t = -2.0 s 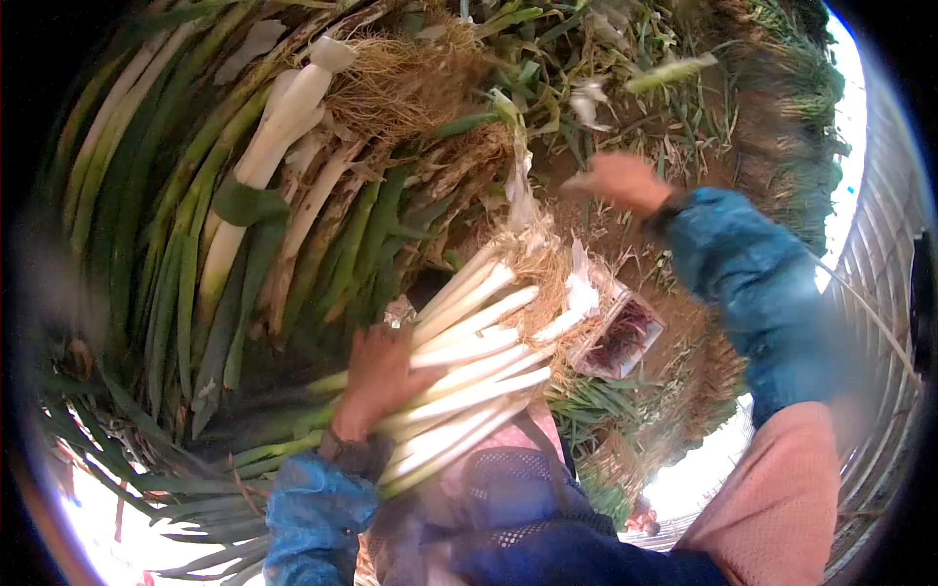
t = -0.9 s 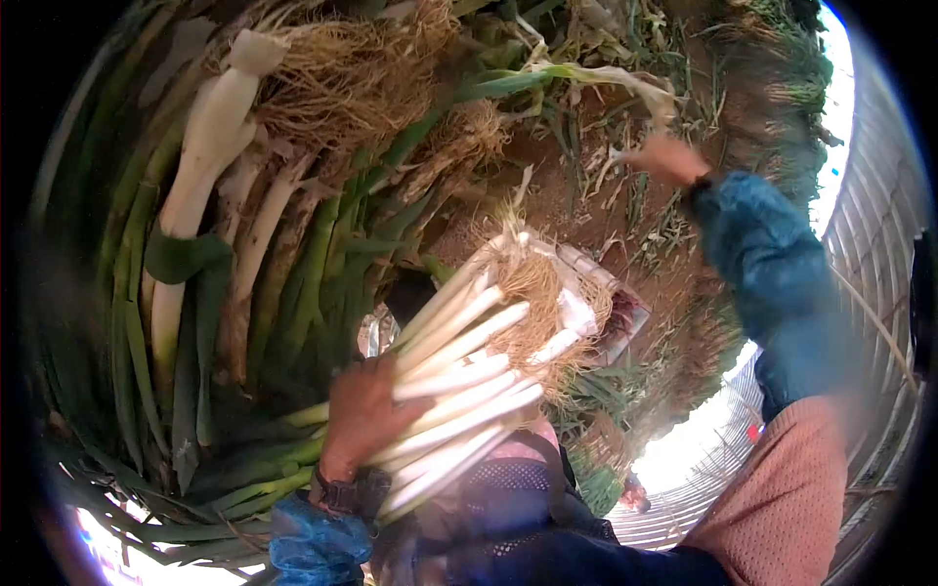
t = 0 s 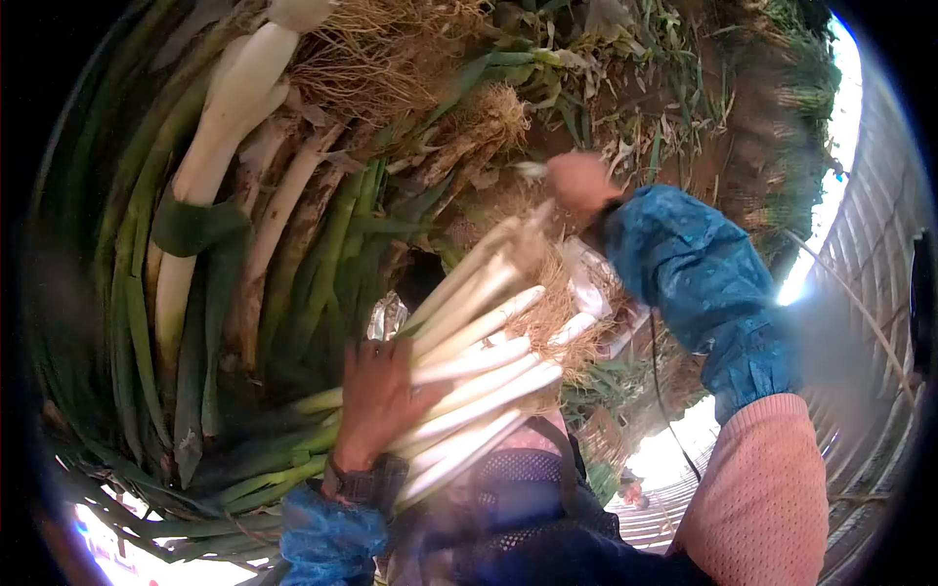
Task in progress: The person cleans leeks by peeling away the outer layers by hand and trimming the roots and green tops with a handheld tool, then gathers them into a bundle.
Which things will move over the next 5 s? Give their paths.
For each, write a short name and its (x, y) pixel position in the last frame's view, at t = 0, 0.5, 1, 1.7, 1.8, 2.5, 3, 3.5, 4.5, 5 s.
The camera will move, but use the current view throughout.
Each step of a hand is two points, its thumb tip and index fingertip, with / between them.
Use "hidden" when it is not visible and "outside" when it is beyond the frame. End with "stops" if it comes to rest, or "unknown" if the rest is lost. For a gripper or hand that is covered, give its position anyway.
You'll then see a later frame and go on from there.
white scrap of leek skin: hidden hidden hidden hidden hidden hidden hidden hidden (580, 274) (567, 248)
right hand: (552, 185)/(558, 179) (510, 255)/(523, 250) (497, 268)/(494, 244) (535, 284)/(531, 260) (507, 296)/(503, 273) (599, 229)/(605, 199) (518, 221)/(520, 212) (526, 261)/(526, 255) (545, 208)/(540, 205) (576, 289)/(588, 282)

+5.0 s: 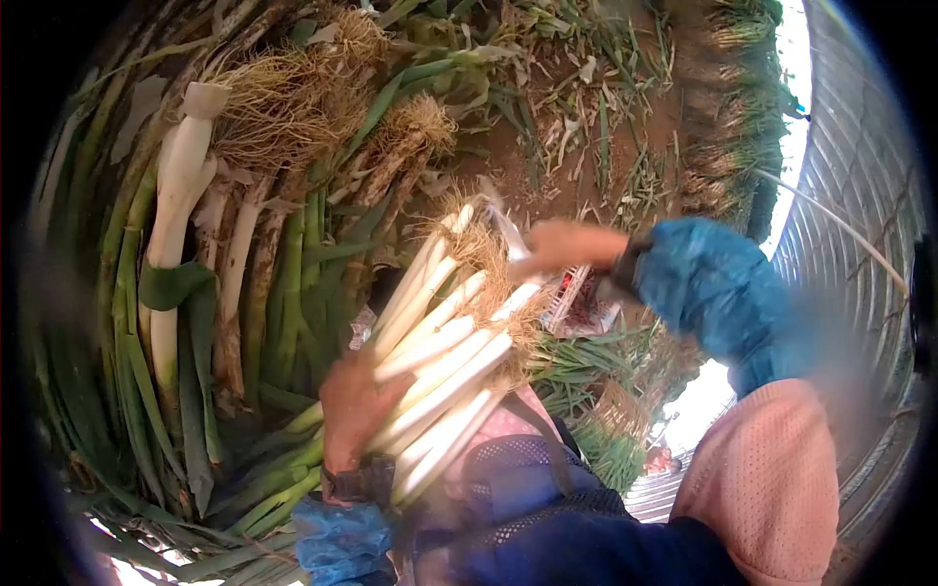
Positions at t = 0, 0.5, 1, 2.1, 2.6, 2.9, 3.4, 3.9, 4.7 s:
bundle of peeled leeks: (381, 388) (380, 397) (382, 402) (362, 406) (369, 397) (369, 392) (386, 395) (383, 397) (375, 430)
white scrap of leek skin: (507, 234) (593, 143) hidden hidden hidden hidden hidden hidden hidden
left hand: (412, 378)/(374, 346) (414, 381)/(378, 356) (426, 403)/(382, 364) (410, 394)/(373, 358) (413, 395)/(377, 366) (417, 394)/(379, 366) (419, 395)/(385, 366) (420, 395)/(387, 374) (422, 417)/(394, 393)
right hand: (518, 271)/(534, 261) (612, 167)/(616, 149) (474, 166)/(477, 148) (445, 136)/(440, 130) (498, 252)/(495, 241) (496, 245)/(494, 236) (584, 169)/(577, 148) (538, 188)/(534, 177) (391, 378)/(402, 383)

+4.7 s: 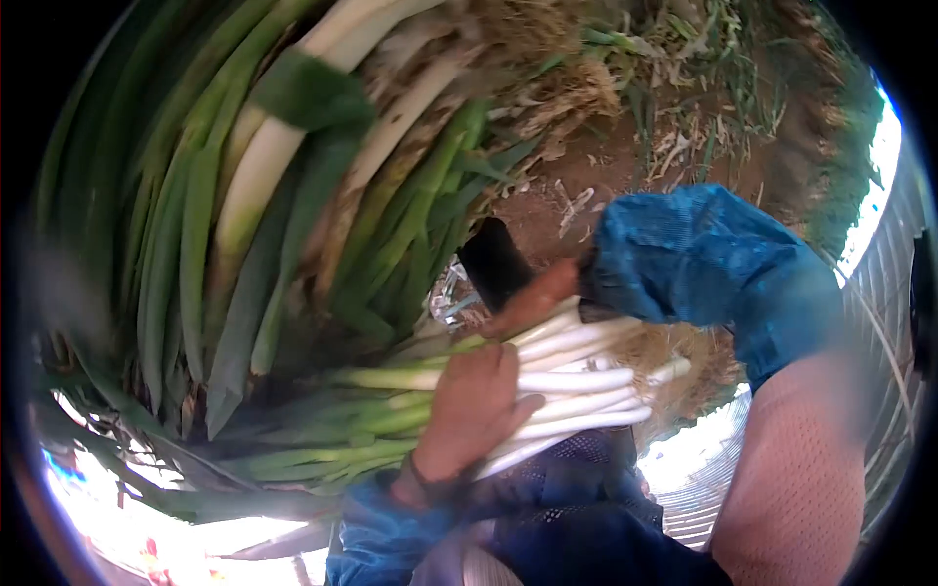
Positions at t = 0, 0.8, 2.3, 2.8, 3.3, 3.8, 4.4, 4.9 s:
bundle of peeled leeks: (454, 396) (462, 365) (432, 364) (325, 364) (334, 253) (394, 197) (417, 453) (571, 371)
left hand: (536, 399)/(511, 362) (377, 525)/(390, 512) (443, 576)/(429, 554) outside (390, 572)/(378, 534) (500, 548)/(481, 513) (559, 556)/(536, 540) (608, 464)/(595, 452)
right hand: (483, 339)/(485, 347) (485, 432)/(479, 378) outside/(481, 568) outside (478, 561)/(450, 516) (509, 526)/(492, 482) (514, 580)/(513, 559) (576, 478)/(560, 472)

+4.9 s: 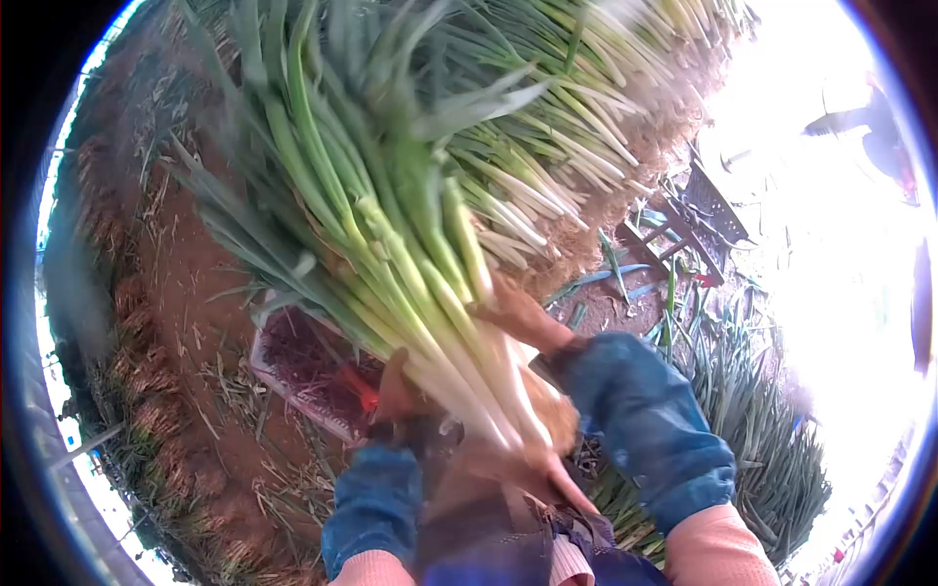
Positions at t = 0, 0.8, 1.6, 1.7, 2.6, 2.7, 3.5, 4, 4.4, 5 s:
bundle of peeled leeks: (403, 278) (377, 274) stops
handheld tool with thin metal tip: hidden hidden hidden hidden hidden hidden hidden hidden (700, 205) (716, 189)
left hand: (406, 353)/(424, 336) (405, 351)/(397, 352) (417, 280)/(403, 252) (417, 276)/(405, 250) (366, 214)/(348, 200) (365, 215)/(348, 201) (458, 299)/(435, 264) (543, 314)/(540, 298) (634, 227)/(626, 221) (658, 222)/(651, 224)
right hand: (472, 306)/(484, 269) (609, 393)/(608, 390) (427, 233)/(427, 230) (424, 232)/(424, 229) (404, 177)/(399, 158) (402, 181)/(395, 160) (499, 289)/(489, 277) (644, 289)/(645, 282) (709, 218)/(714, 212) (735, 207)/(739, 205)

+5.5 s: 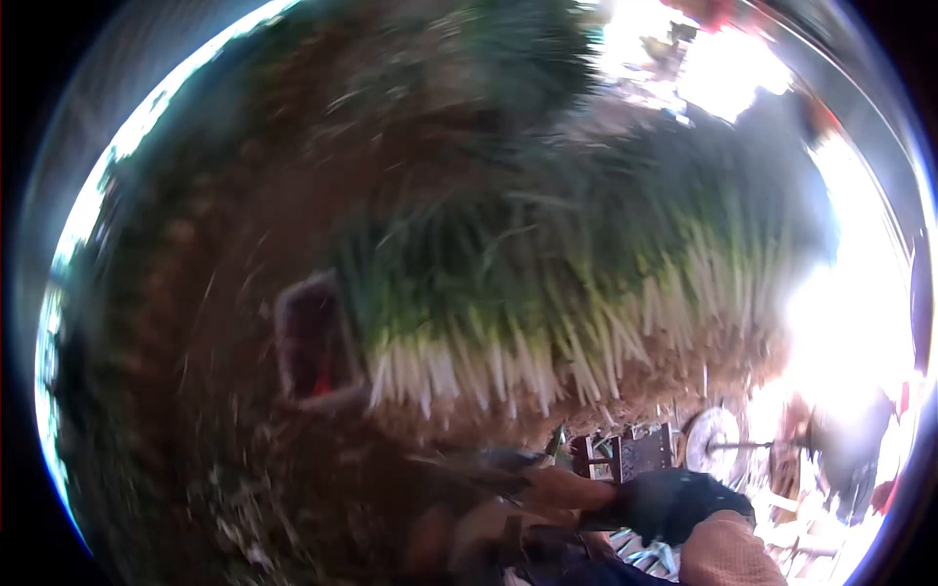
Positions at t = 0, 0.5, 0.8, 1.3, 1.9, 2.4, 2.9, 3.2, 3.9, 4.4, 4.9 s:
handheld tool with thin metal tip: (491, 476) outside outside outside outside outside outside outside outside outside outside
left hand: (449, 478)/(460, 478) outside outside outside outside outside outside outside outside outside outside
right hand: (518, 504)/(508, 477) outside outside outside outside outside outside outside outside outside outside

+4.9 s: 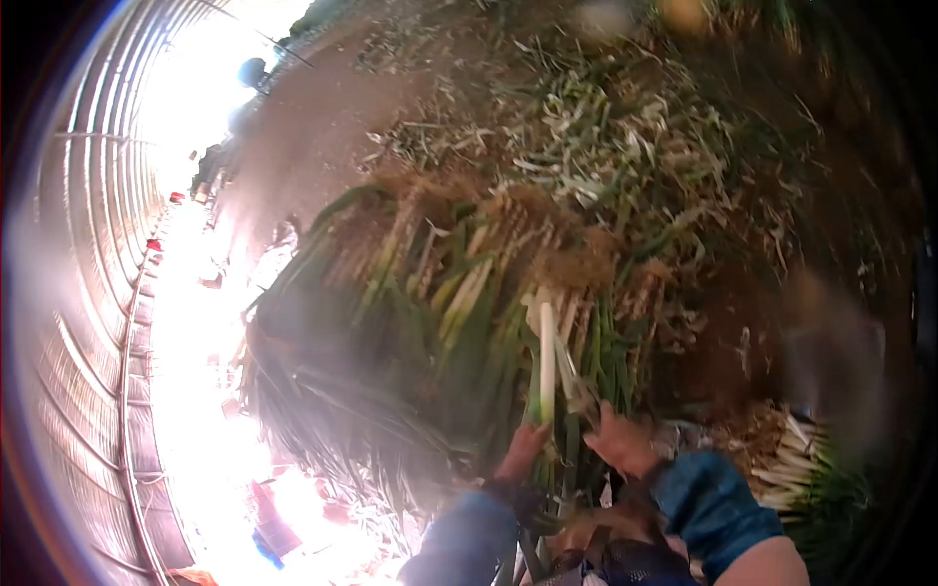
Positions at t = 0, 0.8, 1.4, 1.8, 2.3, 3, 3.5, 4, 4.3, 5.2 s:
handheld tool with thin metal tip: (580, 396) (584, 393) (547, 387) (543, 413) (539, 413) (513, 373) (523, 380) (593, 384) (571, 391) (532, 454)
thick leek: (547, 403) (583, 364) (562, 366) stops
slender leek: hidden (517, 327) (513, 340) (519, 370) (515, 408) (504, 424) (512, 421) (583, 405) (578, 379) (578, 379)
left hand: (550, 428)/(546, 412) (575, 434)/(576, 430) (511, 369)/(505, 365) (521, 416)/(514, 413) (528, 463)/(517, 457) (527, 484)/(518, 470) (530, 497)/(527, 479) (581, 459)/(573, 443) (498, 401)/(493, 398) (499, 422)/(490, 410)
right hand: (588, 439)/(608, 409) (595, 421)/(612, 394) (554, 432)/(571, 400) (553, 455)/(571, 419) (549, 449)/(565, 416) (525, 405)/(535, 371) (534, 408)/(545, 373) (596, 415)/(611, 386) (579, 427)/(592, 397) (545, 492)/(558, 456)

